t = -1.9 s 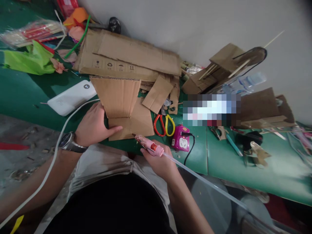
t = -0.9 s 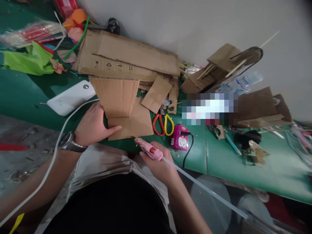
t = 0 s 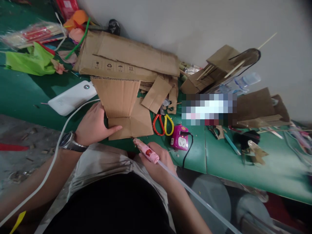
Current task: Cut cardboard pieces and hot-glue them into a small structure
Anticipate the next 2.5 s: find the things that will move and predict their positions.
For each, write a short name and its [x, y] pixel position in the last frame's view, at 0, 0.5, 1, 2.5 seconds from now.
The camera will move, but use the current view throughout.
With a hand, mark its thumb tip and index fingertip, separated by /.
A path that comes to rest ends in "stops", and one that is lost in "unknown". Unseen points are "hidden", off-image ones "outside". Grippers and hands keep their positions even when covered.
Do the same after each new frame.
pink hot glue gun: [147, 151] [147, 147] [162, 140] [197, 131]
small rectangular cardboard panel: [156, 95] [156, 95] [156, 95] [163, 90]
left hand: [120, 125]/[112, 107] [120, 125]/[112, 106] [120, 125]/[109, 106] [164, 119]/[164, 97]
right hand: [144, 152]/[147, 158] [145, 152]/[146, 153] [150, 143]/[150, 145] [185, 129]/[185, 124]

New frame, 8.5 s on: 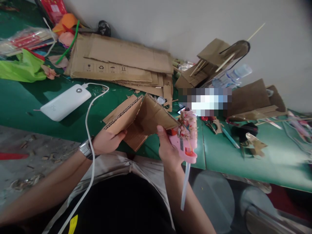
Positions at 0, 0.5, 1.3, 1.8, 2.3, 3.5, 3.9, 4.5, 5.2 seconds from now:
pink hot glue gun: [187, 135] [185, 134] [181, 134] [170, 138] [170, 138] hidden hidden [174, 137] [171, 134]
left hand: [126, 129]/[136, 121] [127, 129]/[136, 121] [127, 128]/[136, 120] [127, 129]/[132, 125] [127, 129]/[133, 126] [126, 130]/[129, 132] [126, 130]/[129, 134] [126, 131]/[131, 127] [126, 130]/[130, 127]
right hand: [158, 127]/[170, 118] [158, 124]/[171, 119] [155, 125]/[169, 117] [152, 127]/[161, 125] [152, 128]/[161, 127] unknown

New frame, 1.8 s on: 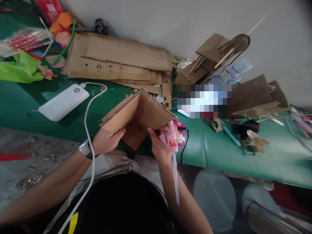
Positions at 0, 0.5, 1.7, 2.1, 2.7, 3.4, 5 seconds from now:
left hand: [125, 128]/[131, 124] [125, 128]/[132, 125] [125, 129]/[128, 131] [125, 129]/[128, 133] [125, 130]/[129, 126] [125, 129]/[129, 126] unknown

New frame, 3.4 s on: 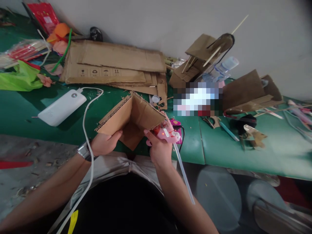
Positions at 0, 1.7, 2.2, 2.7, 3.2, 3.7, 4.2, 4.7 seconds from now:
pink hot glue gun: [166, 131] [166, 132] [166, 133] [166, 133] [177, 132] [185, 129] [163, 115] [164, 134]
cardboard base with upright wall: [122, 122] [121, 121] [120, 121] [118, 122] [116, 124] [117, 120] [113, 111] [115, 110]
small rectangular cardboard panel: [146, 114] [148, 113] [149, 113] [144, 118] [146, 120] [143, 116] [136, 110] [126, 112]
right hand: [145, 130]/[156, 119] [146, 129]/[160, 118] [146, 129]/[160, 118] [145, 131]/[154, 124] [159, 130]/[163, 125] [168, 126]/[173, 122] [152, 118]/[155, 113] [151, 136]/[153, 127]

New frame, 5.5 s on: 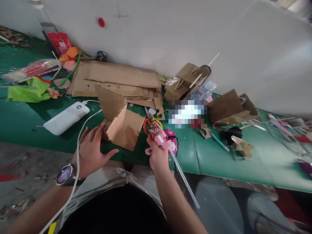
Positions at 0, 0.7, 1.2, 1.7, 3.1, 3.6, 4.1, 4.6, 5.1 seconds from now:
pink hot glue gun: [158, 136] [149, 112] [148, 130] [157, 153] [150, 130] [146, 130] [145, 132] stops
cardboard base with upright wall: [119, 120] [118, 116] [115, 129] [124, 133] [121, 134] [119, 140] [120, 138] stops
small rectangular cardboard panel: [116, 124] [111, 120] [92, 127] [104, 125] [101, 124] [110, 127] [112, 127] stops
left hand: [118, 148]/[106, 124] [117, 141]/[107, 121] [106, 139]/[100, 124] [110, 134]/[109, 119] [102, 114]/[114, 96] [116, 120]/[133, 115] [117, 120]/[131, 117] [115, 120]/[125, 120] [116, 119]/[123, 121]
right hand: [147, 137]/[151, 131] [140, 115]/[142, 110] [137, 133]/[139, 130] [146, 156]/[148, 146] [135, 133]/[139, 118] [133, 133]/[136, 118] [132, 134]/[135, 118] stops

